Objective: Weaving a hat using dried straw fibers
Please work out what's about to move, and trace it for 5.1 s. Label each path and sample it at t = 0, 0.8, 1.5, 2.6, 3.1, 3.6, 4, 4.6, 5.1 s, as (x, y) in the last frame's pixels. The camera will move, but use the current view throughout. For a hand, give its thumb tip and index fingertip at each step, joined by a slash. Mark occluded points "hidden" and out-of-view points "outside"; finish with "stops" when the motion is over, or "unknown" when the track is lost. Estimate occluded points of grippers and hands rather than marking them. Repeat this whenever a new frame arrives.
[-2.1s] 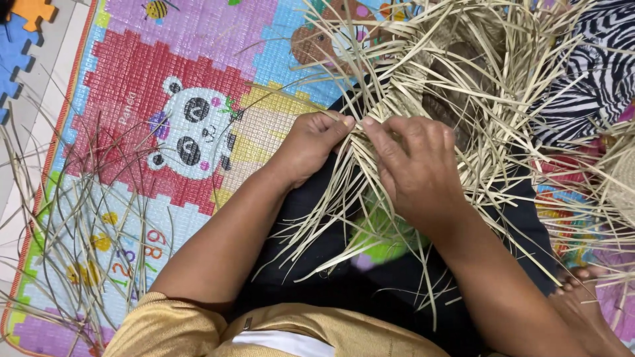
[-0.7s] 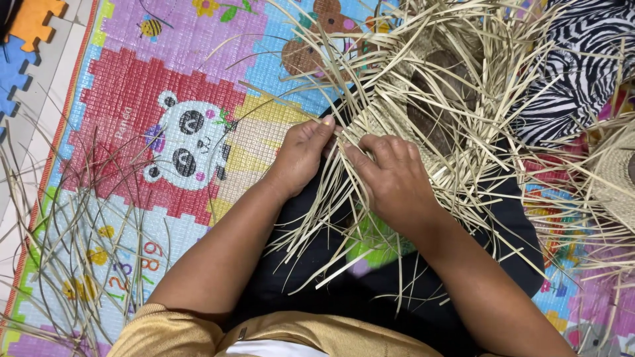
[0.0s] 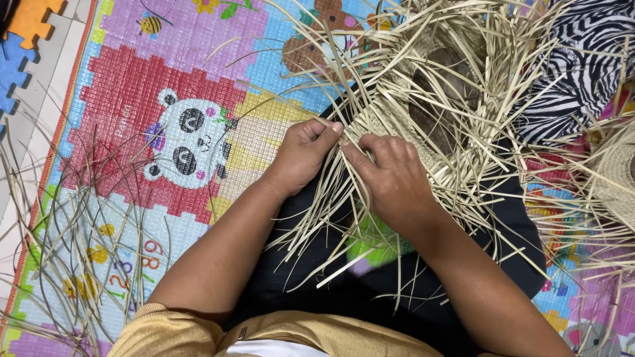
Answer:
left hand: (341, 124)/(346, 131) (344, 123)/(347, 127) (345, 124)/(348, 129) (347, 126)/(346, 134) (352, 123)/(351, 132) (367, 110)/(365, 115) (370, 106)/(369, 110) (368, 111)/(362, 118) (374, 105)/(372, 107)
right hand: (360, 166)/(346, 146) (357, 164)/(354, 139) (357, 163)/(353, 137) (356, 165)/(360, 136) (358, 162)/(360, 129) (362, 158)/(369, 122) (362, 159)/(375, 120) (359, 159)/(373, 125) (400, 95)/(392, 78)

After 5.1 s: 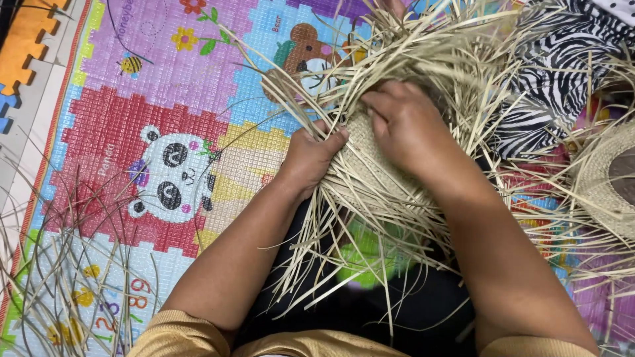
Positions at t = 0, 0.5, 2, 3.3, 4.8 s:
left hand: (349, 130)/(349, 131) (353, 121)/(352, 120) (338, 121)/(345, 128) (338, 119)/(343, 121) (337, 125)/(344, 115)
right hand: (372, 120)/(363, 104) (331, 106)/(327, 107) (360, 150)/(348, 130) (357, 116)/(357, 116) (358, 111)/(363, 108)

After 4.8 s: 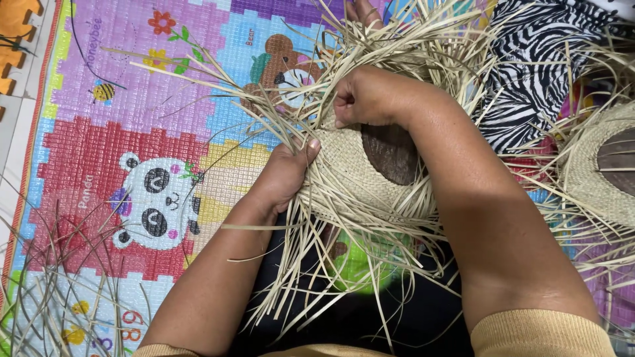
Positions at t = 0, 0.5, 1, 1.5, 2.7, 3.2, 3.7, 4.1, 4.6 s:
right hand: (339, 125)/(344, 121) (342, 121)/(352, 118) (347, 120)/(354, 117) (353, 116)/(358, 112) (354, 118)/(360, 113) (363, 108)/(369, 105) (362, 114)/(370, 113) stops

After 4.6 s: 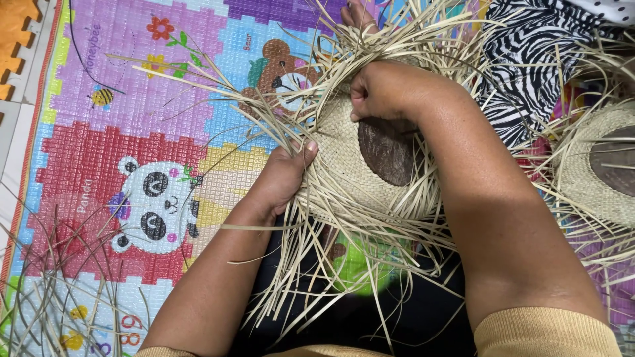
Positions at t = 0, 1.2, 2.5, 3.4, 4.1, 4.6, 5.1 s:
partly woven straw hat on a wooden form: (377, 147) (369, 146) (370, 153) (369, 157) (370, 159) stops
left hand: (316, 143)/(323, 136) (297, 150)/(320, 154) (300, 190)/(307, 181) (312, 219)/(307, 195) (317, 218)/(318, 209) (305, 213)/(318, 210) (322, 235)/(319, 216)
right hand: (355, 120)/(366, 116) (348, 187)/(339, 163) (322, 214)/(327, 212) (303, 201)/(287, 173) (342, 224)/(333, 219) (345, 231)/(340, 223) (340, 230)/(337, 225)

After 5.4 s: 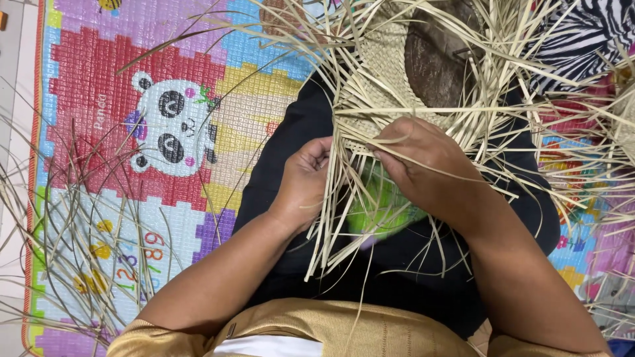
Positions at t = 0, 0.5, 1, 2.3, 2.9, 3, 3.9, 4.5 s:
left hand: (349, 157)/(349, 144) (353, 156)/(354, 147) (348, 152)/(349, 161) (345, 156)/(343, 149) (349, 159)/(346, 151) (353, 162)/(347, 149) (361, 144)/(356, 130) (333, 147)/(341, 139)
right hand: (374, 153)/(371, 149) (374, 156)/(368, 145) (349, 150)/(333, 142) (365, 152)/(362, 150) (366, 146)/(360, 144) (366, 147)/(364, 144) (390, 143)/(379, 135) (364, 145)/(363, 143)

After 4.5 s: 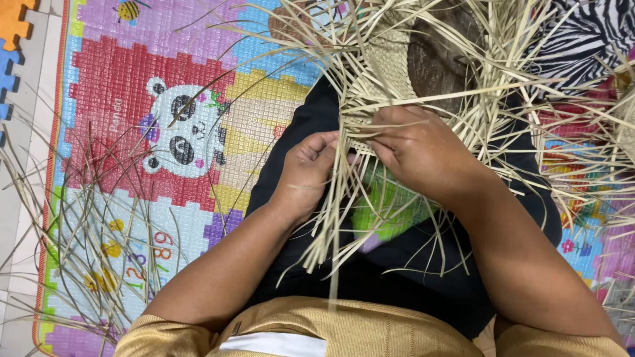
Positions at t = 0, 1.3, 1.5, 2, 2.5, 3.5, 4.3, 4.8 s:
left hand: (339, 146)/(347, 138) (352, 149)/(350, 142) (349, 147)/(350, 144) (345, 148)/(350, 147) (353, 144)/(355, 140) (358, 125)/(353, 118) (337, 125)/(351, 119) (348, 153)/(352, 138)
right hand: (369, 143)/(368, 141) (368, 139)/(357, 135) (375, 141)/(365, 137) (374, 150)/(365, 146) (359, 146)/(356, 136) (349, 156)/(348, 148) (355, 152)/(354, 144) (387, 137)/(379, 125)

